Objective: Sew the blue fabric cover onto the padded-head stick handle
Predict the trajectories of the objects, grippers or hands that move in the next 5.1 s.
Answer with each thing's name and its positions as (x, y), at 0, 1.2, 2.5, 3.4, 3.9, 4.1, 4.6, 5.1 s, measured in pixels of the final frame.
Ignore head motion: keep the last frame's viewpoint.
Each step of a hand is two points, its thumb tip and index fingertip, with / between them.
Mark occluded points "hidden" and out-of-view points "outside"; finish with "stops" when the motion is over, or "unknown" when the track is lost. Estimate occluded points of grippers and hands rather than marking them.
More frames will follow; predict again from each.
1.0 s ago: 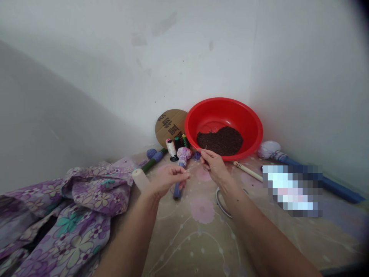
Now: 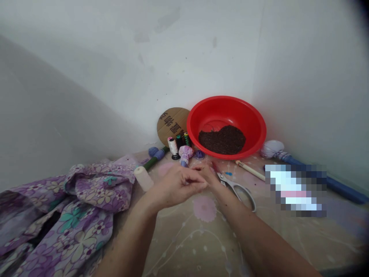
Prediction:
blue-handled stick with pink floral padded head: (183, 164) (183, 164) (177, 167) (173, 168) stops
left hand: (204, 184)/(205, 196) (176, 180)/(174, 187) (177, 184)/(173, 186) (175, 184)/(174, 186) (176, 186)/(174, 188) stops
right hand: (192, 172)/(190, 174) (185, 186)/(187, 187) (191, 191)/(187, 190) (186, 186)/(186, 191) (188, 194)/(183, 191) stops

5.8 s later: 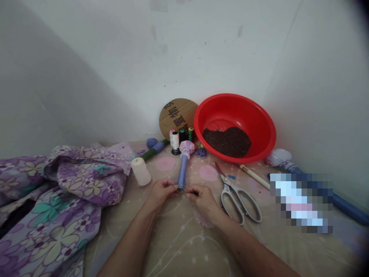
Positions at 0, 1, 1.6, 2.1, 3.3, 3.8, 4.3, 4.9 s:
left hand: (179, 186)/(175, 188) (182, 187)/(175, 189) (183, 187)/(179, 191) (183, 188)/(177, 192) (185, 188)/(178, 183) (183, 185)/(176, 180) stops
right hand: (189, 195)/(184, 195) (190, 193)/(188, 190) (190, 184)/(187, 184) (181, 187)/(182, 187) (178, 174)/(178, 178) (190, 188)/(186, 188) (185, 189)/(186, 194) (186, 196)/(187, 195)

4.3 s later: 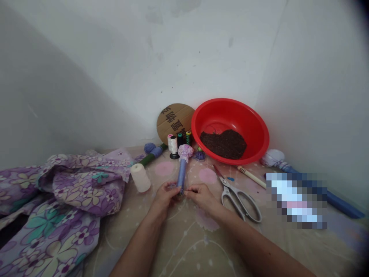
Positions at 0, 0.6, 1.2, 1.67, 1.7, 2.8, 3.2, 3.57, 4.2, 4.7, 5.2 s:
sewing needle with white thread: (184, 192) (184, 197) (196, 201) (193, 254) (192, 258) (190, 203) (189, 193) (188, 189) (193, 164) (191, 163) (184, 193)
left hand: (181, 186)/(177, 184) (182, 188)/(177, 184) (181, 188)/(177, 184) (181, 188)/(176, 183) (181, 188)/(176, 183) (186, 194)/(178, 183) (186, 192)/(177, 181) (184, 192)/(178, 182) (184, 194)/(179, 182) (184, 192)/(178, 181) (179, 184)/(176, 181)
right hand: (186, 193)/(187, 199) (187, 200)/(188, 200) (204, 203)/(203, 203) (196, 258)/(196, 266) (196, 262)/(195, 271) (185, 275)/outside (193, 197)/(188, 194) (191, 191)/(190, 193) (196, 159)/(196, 163) (194, 166)/(191, 169) (188, 194)/(189, 196)

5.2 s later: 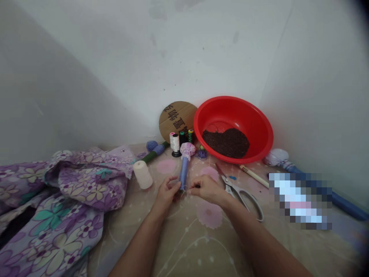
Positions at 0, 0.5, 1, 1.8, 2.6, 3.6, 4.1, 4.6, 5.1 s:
sewing needle with white thread: (186, 190) (187, 191) (193, 186) (191, 182) (201, 181) (189, 182) (189, 187) (209, 164) (240, 149)
left hand: (181, 182)/(178, 179) (182, 183)/(178, 179) (182, 184)/(178, 179) (197, 198)/(193, 180) (192, 199)/(196, 189) (192, 189)/(191, 190) (187, 195)/(183, 196) (175, 177)/(174, 180) (174, 178)/(173, 182)
right hand: (189, 192)/(190, 194) (189, 193)/(189, 195) (194, 189)/(198, 189) (195, 184)/(191, 182) (203, 180)/(202, 182) (193, 181)/(194, 184) (194, 184)/(195, 186) (209, 165)/(207, 166) (238, 153)/(234, 151)

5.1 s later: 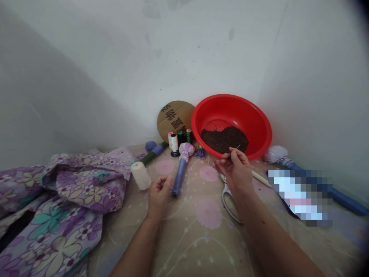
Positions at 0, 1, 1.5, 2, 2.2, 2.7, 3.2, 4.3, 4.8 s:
sewing needle with white thread: (236, 148) (234, 153) (237, 154) (230, 150) (232, 150) (233, 152) (230, 152) (186, 192) (186, 188)
left hand: (171, 178)/(171, 183) (159, 178)/(164, 182) (156, 178)/(160, 182) (154, 181)/(157, 192) (152, 181)/(159, 177) (149, 177)/(154, 190) (160, 182)/(155, 194) (175, 194)/(172, 202) (174, 198)/(178, 186)
right hand: (235, 152)/(231, 150) (231, 153)/(230, 153) (234, 154)/(233, 153) (227, 153)/(227, 153) (229, 153)/(227, 152) (230, 153)/(229, 155) (229, 155)/(225, 153) (188, 195)/(184, 195) (188, 191)/(186, 193)

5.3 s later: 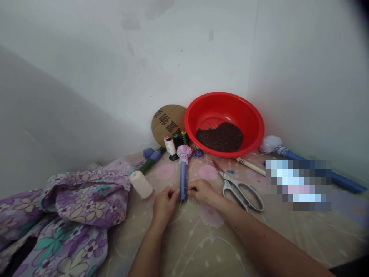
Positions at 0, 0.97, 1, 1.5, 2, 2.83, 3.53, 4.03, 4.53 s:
sewing needle with white thread: (187, 191) (204, 169) (203, 169) (186, 196) (198, 181) (198, 171) (185, 195) (186, 197) (191, 184)
left hand: (178, 191)/(176, 198) (171, 195)/(172, 199) (172, 195)/(172, 199) (172, 193)/(172, 197) (172, 196)/(172, 199) (178, 188)/(176, 196) unknown
right hand: (190, 192)/(188, 194) (207, 171)/(206, 171) (206, 173)/(204, 172) (189, 196)/(189, 197) (200, 183)/(200, 185) (199, 176)/(198, 173) (189, 198)/(186, 198) (189, 199)/(189, 203) (196, 188)/(191, 186)

